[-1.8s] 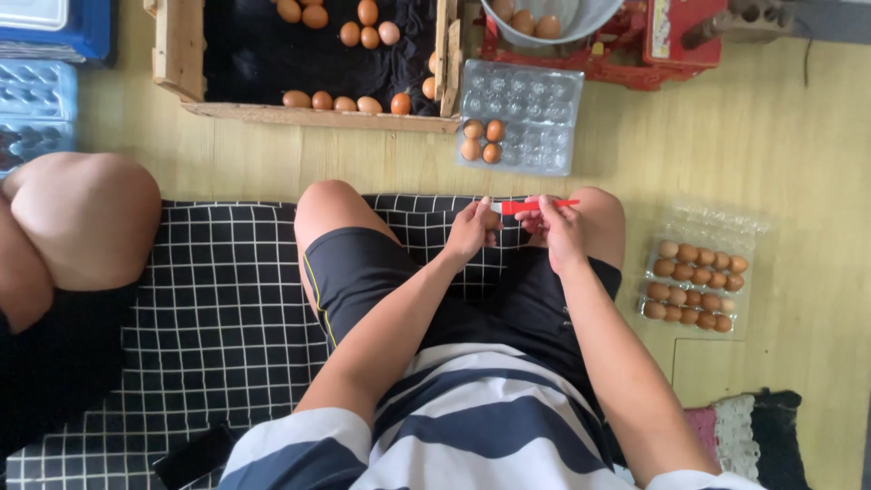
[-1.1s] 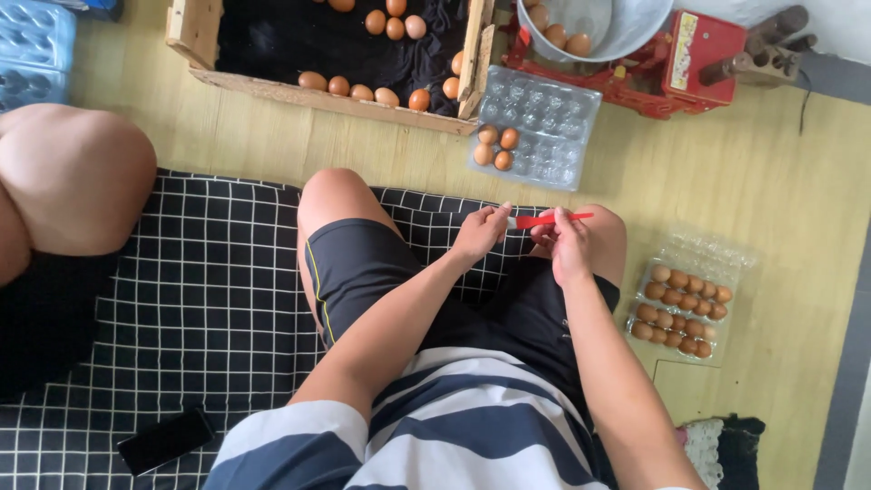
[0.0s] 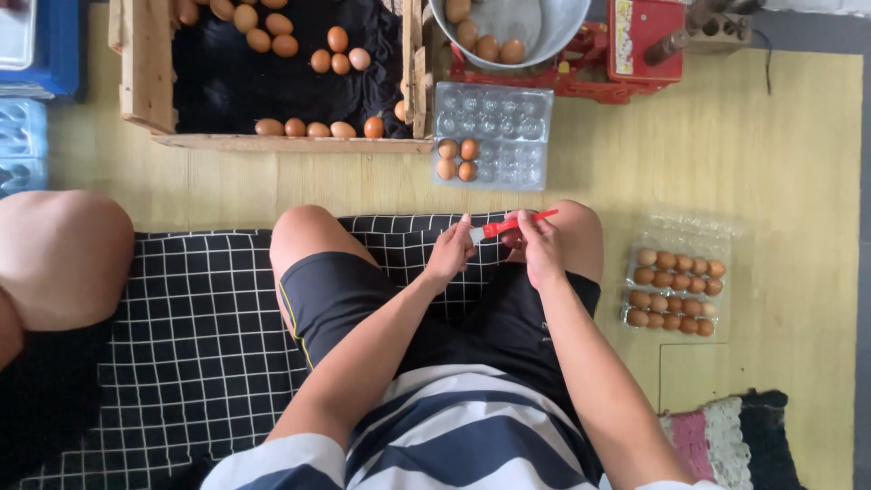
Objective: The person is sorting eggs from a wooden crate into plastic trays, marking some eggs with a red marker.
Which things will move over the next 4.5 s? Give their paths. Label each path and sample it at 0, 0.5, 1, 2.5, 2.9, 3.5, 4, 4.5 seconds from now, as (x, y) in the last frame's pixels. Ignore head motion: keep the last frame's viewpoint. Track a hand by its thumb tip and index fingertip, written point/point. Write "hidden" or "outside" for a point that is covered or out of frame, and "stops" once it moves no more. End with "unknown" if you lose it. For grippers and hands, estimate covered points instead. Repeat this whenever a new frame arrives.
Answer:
small red brush with white tip: (510, 225) (504, 224) (499, 226) (504, 226) (502, 222) (526, 195) (536, 203) (514, 217)
brown egg: (467, 241) (461, 246) (459, 246) (452, 241) (462, 243) (443, 215) (432, 218) (435, 226)
left hand: (466, 215)/(476, 235) (460, 217)/(468, 245) (454, 224)/(463, 248) (447, 219)/(452, 245) (464, 222)/(464, 246) (442, 198)/(445, 218) (427, 202)/(438, 216) (430, 210)/(442, 224)
right hand: (520, 211)/(509, 215) (516, 210)/(505, 220) (508, 210)/(494, 217) (517, 211)/(504, 219) (514, 209)/(499, 216) (556, 191)/(536, 191) (564, 200)/(542, 198) (517, 216)/(511, 211)

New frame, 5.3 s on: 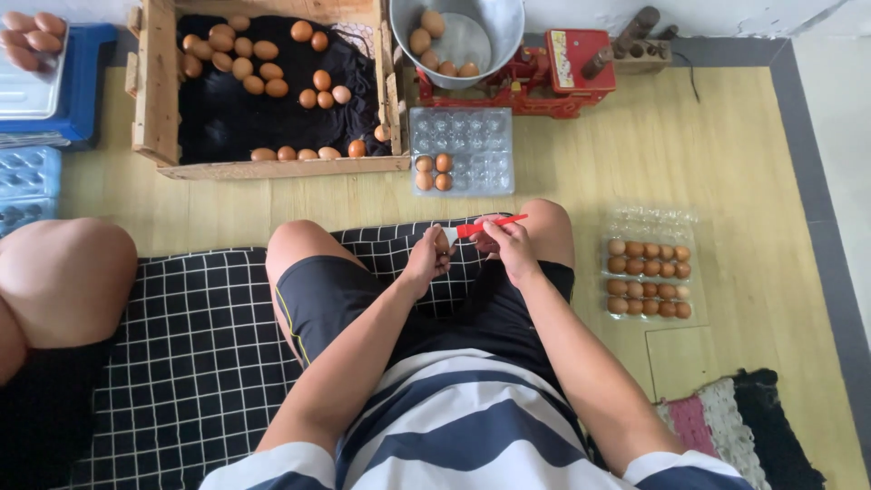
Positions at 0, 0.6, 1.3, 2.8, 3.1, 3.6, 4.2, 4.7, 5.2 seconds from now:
left hand: (438, 227)/(452, 240) (448, 224)/(459, 230) (449, 211)/(461, 231) (432, 223)/(441, 227) (436, 217)/(445, 221) (438, 222)/(443, 234) (438, 209)/(450, 213) (424, 216)/(444, 218) (437, 211)/(443, 221)

